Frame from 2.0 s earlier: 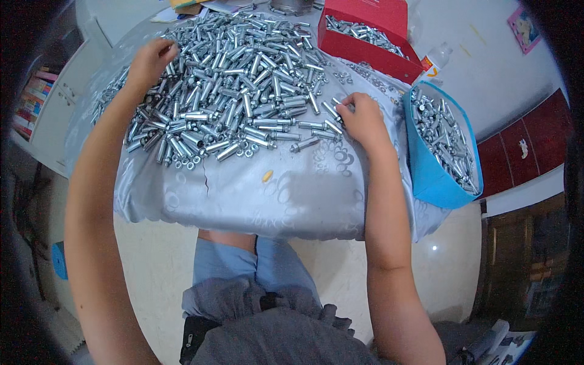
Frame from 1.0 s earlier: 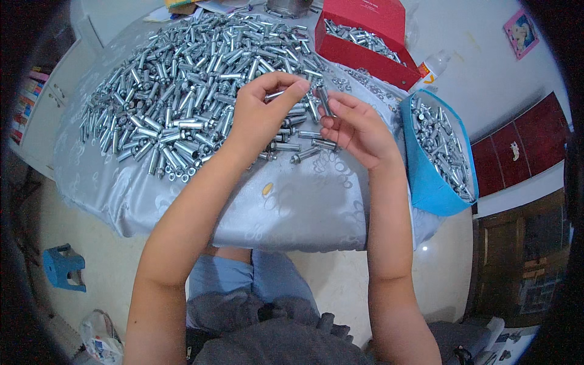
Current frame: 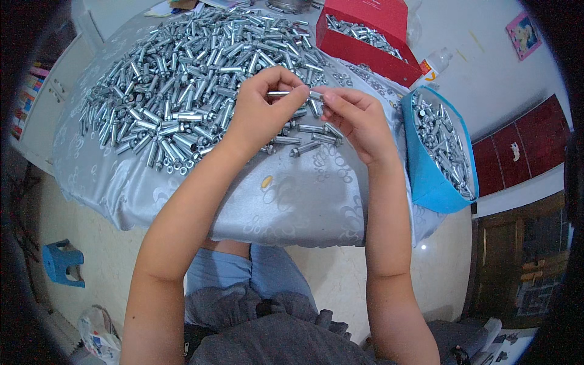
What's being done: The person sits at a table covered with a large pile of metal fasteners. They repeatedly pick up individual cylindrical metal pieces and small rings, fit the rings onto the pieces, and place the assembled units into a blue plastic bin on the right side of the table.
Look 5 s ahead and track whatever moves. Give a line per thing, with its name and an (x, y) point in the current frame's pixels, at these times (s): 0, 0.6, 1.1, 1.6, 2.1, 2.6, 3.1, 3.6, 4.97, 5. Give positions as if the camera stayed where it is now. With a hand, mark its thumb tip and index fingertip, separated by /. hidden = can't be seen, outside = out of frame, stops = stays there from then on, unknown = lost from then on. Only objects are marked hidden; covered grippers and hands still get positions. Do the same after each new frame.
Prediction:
metal sleeve: (315, 95) (290, 95) (282, 96) (276, 93) (280, 95) stops
left hand: (304, 91)/(300, 92) (313, 88)/(313, 94) (310, 87)/(308, 98) (303, 82)/(298, 97) (309, 86)/(302, 99) (310, 84)/(304, 99) (309, 84)/(303, 96) (307, 88)/(303, 101) (306, 92)/(299, 100) (306, 92)/(299, 100)
right hand: (327, 96)/(318, 90) (307, 107)/(308, 88) (335, 89)/(333, 85) (375, 98)/(383, 98) (373, 103)/(383, 102) (371, 103)/(382, 103) (375, 98)/(376, 95) (403, 156)/(399, 136) (391, 151)/(390, 148) (392, 151)/(391, 147)

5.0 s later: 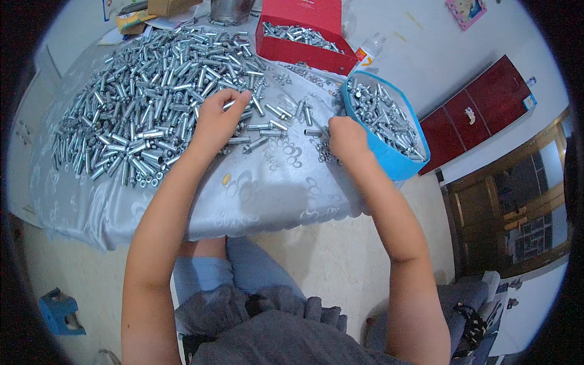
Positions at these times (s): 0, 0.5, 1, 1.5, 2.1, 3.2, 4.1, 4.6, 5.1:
silver bolt: (230, 105) (229, 106) (232, 106) (228, 106) (241, 106) (246, 112) (255, 111) (257, 115) (248, 113)
small metal washer: hidden (299, 106) (269, 104) (273, 99) (267, 100) (258, 107) (265, 109) (263, 112) (253, 110)
left hand: (249, 96)/(243, 104) (250, 96)/(245, 106) (253, 97)/(250, 106) (250, 96)/(245, 108) (260, 102)/(257, 110) (254, 100)/(240, 113) (257, 98)/(259, 118) (258, 105)/(259, 117) (252, 94)/(253, 119)
right hand: (336, 134)/(335, 131) (303, 114)/(304, 110) (272, 102)/(271, 96) (277, 101)/(275, 95) (270, 104)/(267, 97) (261, 114)/(262, 103) (274, 108)/(268, 101) (270, 111)/(264, 106) (261, 114)/(259, 108)

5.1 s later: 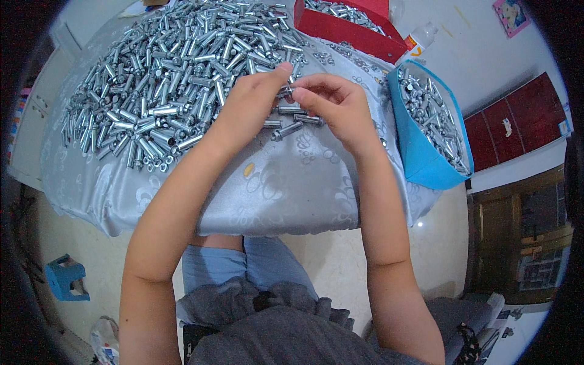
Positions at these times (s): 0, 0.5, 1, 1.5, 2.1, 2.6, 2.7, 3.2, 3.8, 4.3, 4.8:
silver bolt: (282, 92) hidden hidden hidden hidden hidden hidden (281, 81) (273, 91) (271, 87) (264, 83)
small metal washer: (288, 89) hidden hidden hidden hidden hidden hidden hidden (280, 91) (276, 84) (269, 82)
small hex nut: hidden hidden hidden hidden hidden (368, 131) (359, 108) (291, 76) (286, 91) (281, 83) (274, 82)
left hand: (288, 69)/(288, 100) (293, 79)/(296, 88) (290, 79)/(292, 88) (290, 77)/(289, 90) (288, 80)/(288, 90) (294, 82)/(293, 93) (295, 84)/(294, 93) (281, 74)/(284, 87) (273, 76)/(277, 91) (272, 65)/(275, 86) (263, 59)/(266, 81)
right hand: (298, 96)/(295, 87) (334, 85)/(335, 78) (358, 94)/(365, 94) (364, 140)/(369, 127) (363, 137)/(370, 133) (368, 133)/(373, 130) (362, 114)/(365, 110) (297, 76)/(291, 68) (290, 86)/(283, 80) (286, 79)/(279, 76) (278, 90)/(281, 84)

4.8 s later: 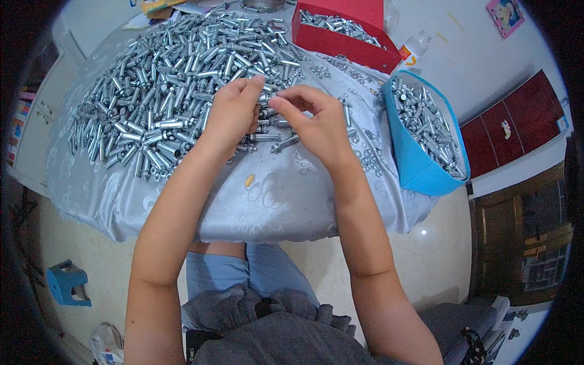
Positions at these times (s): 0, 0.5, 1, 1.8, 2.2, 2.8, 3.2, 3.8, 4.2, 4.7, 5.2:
silver bolt: (263, 99) (263, 97) (266, 102) (277, 169) (284, 209) hidden hidden hidden hidden hidden hidden
metal sleeve: (261, 99) (260, 97) (262, 102) (276, 169) (284, 209) hidden hidden hidden hidden hidden hidden
silver bolt: hidden hidden hidden hidden hidden hidden hidden hidden (151, 62) (237, 58) (266, 98)
metal sleeve: hidden hidden hidden hidden hidden hidden hidden hidden hidden (291, 102) (318, 75)
left hand: (262, 76)/(264, 96) (260, 75)/(261, 97) (264, 79)/(263, 99) (281, 83)/(280, 89) (294, 208)/(292, 207) (236, 54)/(263, 72) (248, 72)/(247, 75) (148, 82)/(146, 77) (143, 78)/(145, 77) (214, 48)/(233, 53) (284, 87)/(290, 97)
right hand: (275, 105)/(278, 99) (276, 112)/(276, 92) (276, 115)/(284, 99) (288, 97)/(285, 119) (362, 65)/(348, 92) (316, 127)/(324, 126) (317, 122)/(323, 124) (315, 119)/(322, 121) (311, 120)/(318, 121) (297, 101)/(289, 99) (312, 84)/(312, 76)

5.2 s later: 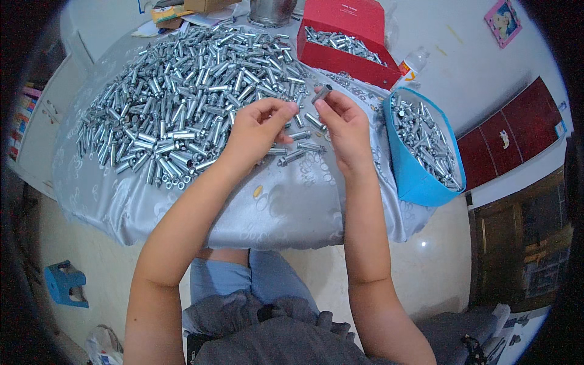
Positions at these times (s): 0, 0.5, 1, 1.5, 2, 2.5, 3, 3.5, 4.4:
metal sleeve: (322, 94) (306, 102) (290, 111) (285, 119) hidden hidden hidden hidden hidden
small metal washer: hidden hidden hidden hidden (358, 163) (320, 149) (309, 132) (310, 137) hidden
left hand: (291, 105)/(296, 114) (288, 103)/(287, 118) (279, 95)/(285, 115) (286, 96)/(287, 119) (286, 106)/(292, 117) (305, 124)/(301, 135) (303, 123)/(293, 138) (309, 126)/(304, 145) (314, 132)/(301, 151)
right hand: (317, 102)/(317, 94) (304, 109)/(302, 96) (288, 121)/(286, 110) (283, 125)/(290, 108) (361, 168)/(364, 164) (325, 153)/(328, 149) (309, 137)/(309, 134) (312, 143)/(316, 132) (347, 153)/(350, 151)

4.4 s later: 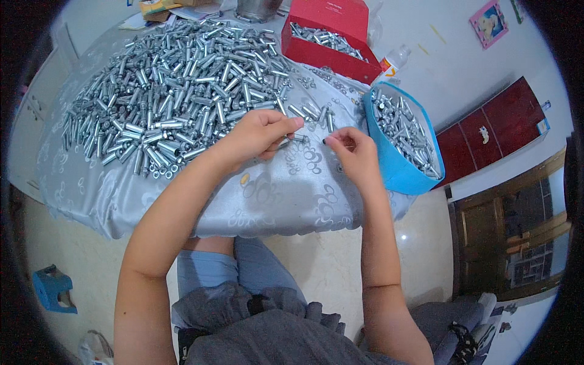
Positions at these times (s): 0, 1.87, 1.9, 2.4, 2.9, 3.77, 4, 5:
silver bolt: hidden (274, 121) (272, 121) (270, 114) (273, 119) (263, 112) stops
metal sleeve: hidden (271, 122) (269, 122) (270, 121) (271, 119) (261, 112) stops
small metal washer: hidden (280, 120) (278, 119) (275, 112) (277, 119) (266, 109) (268, 110) (268, 115)
small hex nut: (326, 140) (286, 118) (282, 114) (278, 111) (283, 119) (271, 108) (273, 110) (272, 114)
left hand: (300, 122)/(287, 140) (277, 110)/(276, 125) (274, 109)/(275, 124) (270, 103)/(273, 113) (277, 96)/(281, 112) (264, 90)/(268, 107) (265, 92)/(268, 110) (267, 96)/(268, 115)
right hand: (330, 143)/(333, 141) (295, 118)/(293, 114) (286, 114)/(284, 109) (281, 111)/(277, 108) (286, 117)/(280, 114) (275, 115)/(272, 102) (274, 116)/(274, 107) (272, 118)/(274, 112)

